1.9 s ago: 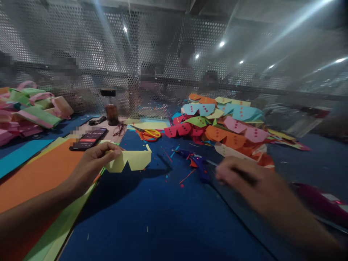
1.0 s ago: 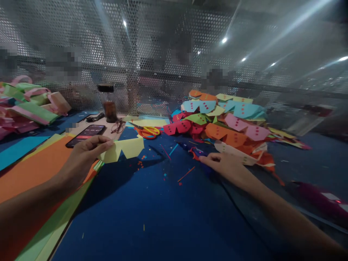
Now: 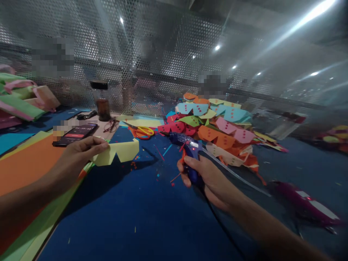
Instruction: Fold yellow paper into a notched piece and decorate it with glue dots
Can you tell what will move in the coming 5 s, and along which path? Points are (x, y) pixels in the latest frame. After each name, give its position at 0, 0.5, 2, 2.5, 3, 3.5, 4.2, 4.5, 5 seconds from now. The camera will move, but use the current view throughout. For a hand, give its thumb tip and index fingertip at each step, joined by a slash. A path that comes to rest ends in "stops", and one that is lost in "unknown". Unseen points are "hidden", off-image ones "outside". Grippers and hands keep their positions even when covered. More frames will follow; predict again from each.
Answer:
yellow notched paper glasses: (116, 152) (119, 154) (119, 156) (120, 157) (122, 158) stops
blue hot glue gun: (188, 148) (167, 156) (162, 169) (157, 175) stops
left hand: (110, 144)/(108, 148) (114, 146)/(110, 151) (114, 148)/(111, 153) (115, 149)/(113, 153) (116, 150)/(114, 155) stops
right hand: (182, 155)/(182, 166) (160, 167)/(159, 162) (151, 180)/(156, 182) (150, 183)/(160, 189) (150, 182)/(163, 190) (150, 182)/(161, 188) (149, 180)/(157, 179) stops

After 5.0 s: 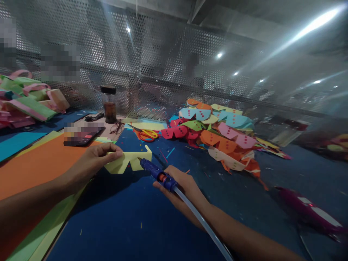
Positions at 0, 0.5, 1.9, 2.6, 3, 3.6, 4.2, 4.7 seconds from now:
yellow notched paper glasses: (129, 160) (129, 160) (119, 145) (120, 148) (120, 149) (120, 149) (120, 150) (123, 150)
blue hot glue gun: (160, 175) (161, 174) (169, 154) (163, 164) (161, 164) (163, 163) (167, 159) (162, 154)
small orange paper dot: hidden hidden hidden hidden hidden (141, 159) (139, 155) (132, 148)
left hand: (125, 151)/(121, 156) (125, 152)/(121, 156) (114, 138)/(109, 143) (115, 142)/(111, 147) (116, 142)/(111, 147) (116, 142)/(111, 147) (116, 143)/(112, 148) (119, 144)/(115, 147)
right hand: (155, 181)/(160, 179) (156, 180)/(162, 180) (163, 159)/(168, 168) (159, 171)/(157, 171) (158, 172)/(160, 175) (158, 171)/(162, 175) (157, 167)/(161, 172) (152, 161)/(154, 166)

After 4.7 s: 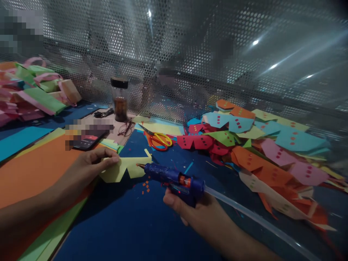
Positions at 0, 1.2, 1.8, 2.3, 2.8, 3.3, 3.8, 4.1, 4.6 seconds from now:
blue hot glue gun: (177, 180) (173, 184) (168, 187) (166, 187) stops
right hand: (163, 194)/(164, 192) (162, 196)/(165, 198) (158, 196)/(163, 196) (159, 196)/(164, 198) (160, 197)/(166, 199) (161, 197)/(168, 202) stops

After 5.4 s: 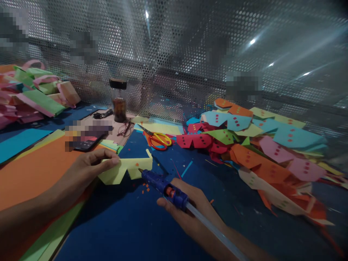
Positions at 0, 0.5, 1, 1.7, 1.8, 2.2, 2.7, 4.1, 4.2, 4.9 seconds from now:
yellow notched paper glasses: (127, 167) (127, 168) (127, 168) (127, 167) (127, 167) (126, 165) (123, 161) (124, 163) (124, 163) (126, 168)
blue hot glue gun: (166, 188) (166, 189) (166, 189) (166, 188) (166, 189) (174, 181) (176, 182) (178, 183) (179, 183) (172, 189)
small orange paper dot: (137, 165) (137, 165) (137, 165) (137, 164) (137, 164) (136, 162) (133, 157) (133, 158) (134, 160) (137, 165)
small orange paper dot: hidden hidden hidden hidden hidden hidden hidden (144, 175) (143, 173) (139, 169)
left hand: (121, 160)/(118, 162) (121, 161)/(118, 161) (121, 159)/(117, 161) (122, 158)/(117, 162) (122, 158)/(117, 162) (120, 157)/(116, 160) (118, 154)/(115, 158) (120, 154)/(115, 159) (120, 155)/(115, 160) (122, 158)/(117, 161)
right hand: (161, 197)/(172, 206) (160, 196)/(173, 206) (160, 196)/(175, 205) (160, 197)/(173, 206) (161, 197)/(170, 205) (163, 192)/(169, 193) (168, 194)/(174, 201) (168, 196)/(174, 201) (167, 196)/(174, 197) (163, 198)/(173, 202)

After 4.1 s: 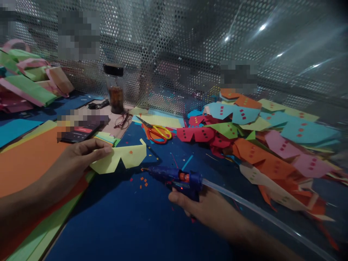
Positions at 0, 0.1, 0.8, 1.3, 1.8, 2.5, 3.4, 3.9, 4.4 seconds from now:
yellow notched paper glasses: (121, 157) (121, 157) (123, 162) (124, 163) (124, 164) (123, 163) (123, 163) (121, 158) (122, 161)
blue hot glue gun: (177, 178) (178, 178) (171, 185) (169, 188) (168, 191) (168, 191) (168, 191) (171, 185) (168, 188)
small orange paper dot: (130, 152) (131, 154) (134, 159) (134, 160) (134, 160) (134, 160) (134, 159) (132, 155) (133, 158)
small orange paper dot: (142, 169) (141, 167) (137, 164) (137, 163) (137, 163) (137, 163) (137, 162) (135, 158) (136, 161)
right hand: (167, 192)/(173, 196) (166, 192)/(173, 192) (162, 194)/(172, 198) (162, 198)/(169, 199) (164, 197)/(167, 197) (166, 200)/(166, 197) (164, 199)/(168, 198) (163, 194)/(173, 197) (160, 199)/(171, 203)

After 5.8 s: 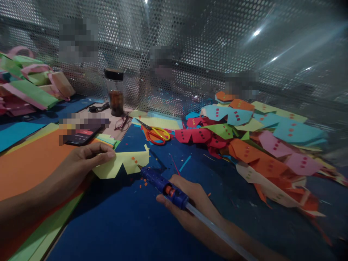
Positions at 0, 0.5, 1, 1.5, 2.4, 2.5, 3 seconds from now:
blue hot glue gun: (166, 187) (166, 187) (165, 187) (165, 187) (173, 180) (174, 178) (175, 175)
small orange paper dot: (133, 158) (133, 159) (133, 158) (133, 158) (131, 156) (131, 155) (129, 152)
small orange paper dot: (136, 162) (136, 162) (136, 162) (135, 162) (135, 159) (134, 158) (133, 155)
right hand: (159, 195)/(172, 202) (159, 194)/(172, 200) (159, 195)/(172, 201) (159, 193)/(172, 201) (162, 189)/(172, 197) (163, 188)/(170, 190) (167, 186)/(171, 190)

